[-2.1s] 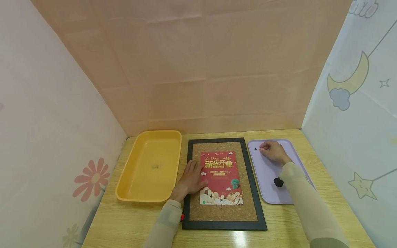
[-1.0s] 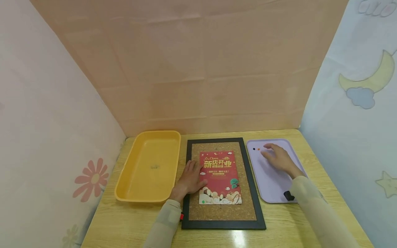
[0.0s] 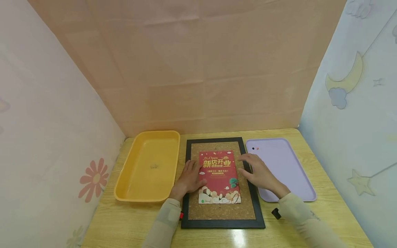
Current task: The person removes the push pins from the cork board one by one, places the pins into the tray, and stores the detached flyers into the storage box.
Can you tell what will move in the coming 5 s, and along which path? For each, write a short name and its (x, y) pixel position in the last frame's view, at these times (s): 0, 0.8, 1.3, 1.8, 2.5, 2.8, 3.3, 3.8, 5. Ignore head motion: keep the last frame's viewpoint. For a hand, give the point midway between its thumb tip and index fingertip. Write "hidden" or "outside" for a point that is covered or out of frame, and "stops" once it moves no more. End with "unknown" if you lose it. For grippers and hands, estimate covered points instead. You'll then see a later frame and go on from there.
right hand: (242, 167) (219, 191) (214, 199) (209, 205) stops

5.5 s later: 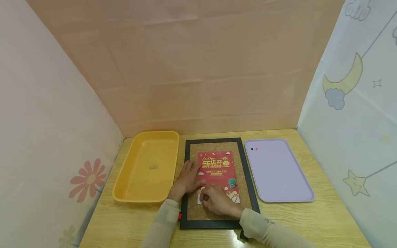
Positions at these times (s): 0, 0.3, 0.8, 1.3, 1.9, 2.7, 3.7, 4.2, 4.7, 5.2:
green push pin: (201, 201) (201, 201) (201, 201) (201, 201) (201, 201) (205, 201) (228, 178) (237, 172) (248, 165) (253, 162)
right hand: (205, 205) (205, 205) (205, 205) (206, 205) (205, 206) (209, 206) (231, 182) (242, 173) (252, 168) (258, 164)

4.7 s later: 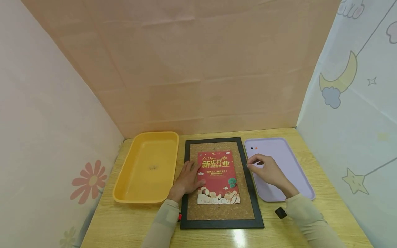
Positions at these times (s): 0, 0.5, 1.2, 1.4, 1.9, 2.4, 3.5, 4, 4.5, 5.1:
green push pin: (247, 165) (252, 162) (259, 158) (261, 157) (263, 154) (262, 152) stops
right hand: (252, 167) (258, 164) (263, 160) (265, 159) (268, 156) (268, 153) (266, 151) stops

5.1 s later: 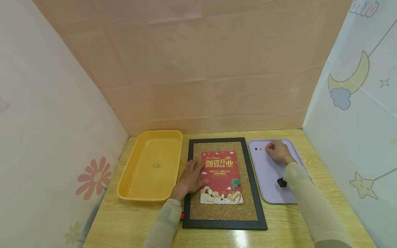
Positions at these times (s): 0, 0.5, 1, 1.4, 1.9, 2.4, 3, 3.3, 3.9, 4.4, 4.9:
right hand: (272, 151) (272, 151) (273, 151) (274, 151) (276, 152) (275, 152) (257, 155) (247, 155) (229, 156) (219, 153) (215, 152)

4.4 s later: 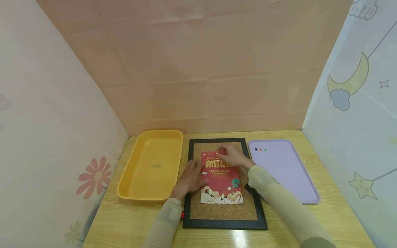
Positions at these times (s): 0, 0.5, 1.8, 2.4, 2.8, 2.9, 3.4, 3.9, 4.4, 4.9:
right hand: (220, 154) (216, 152) (208, 155) stops

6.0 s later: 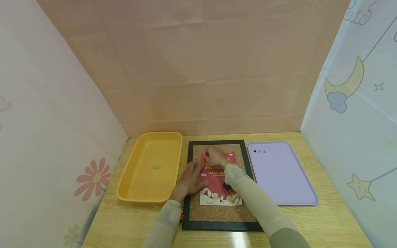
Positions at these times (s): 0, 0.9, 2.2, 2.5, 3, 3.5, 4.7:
pink push pin: (204, 156) (206, 156) (230, 155) (235, 155) (248, 155) (260, 154) (270, 151)
right hand: (207, 158) (210, 159) (233, 157) (240, 158) (252, 157) (264, 155) (276, 153)

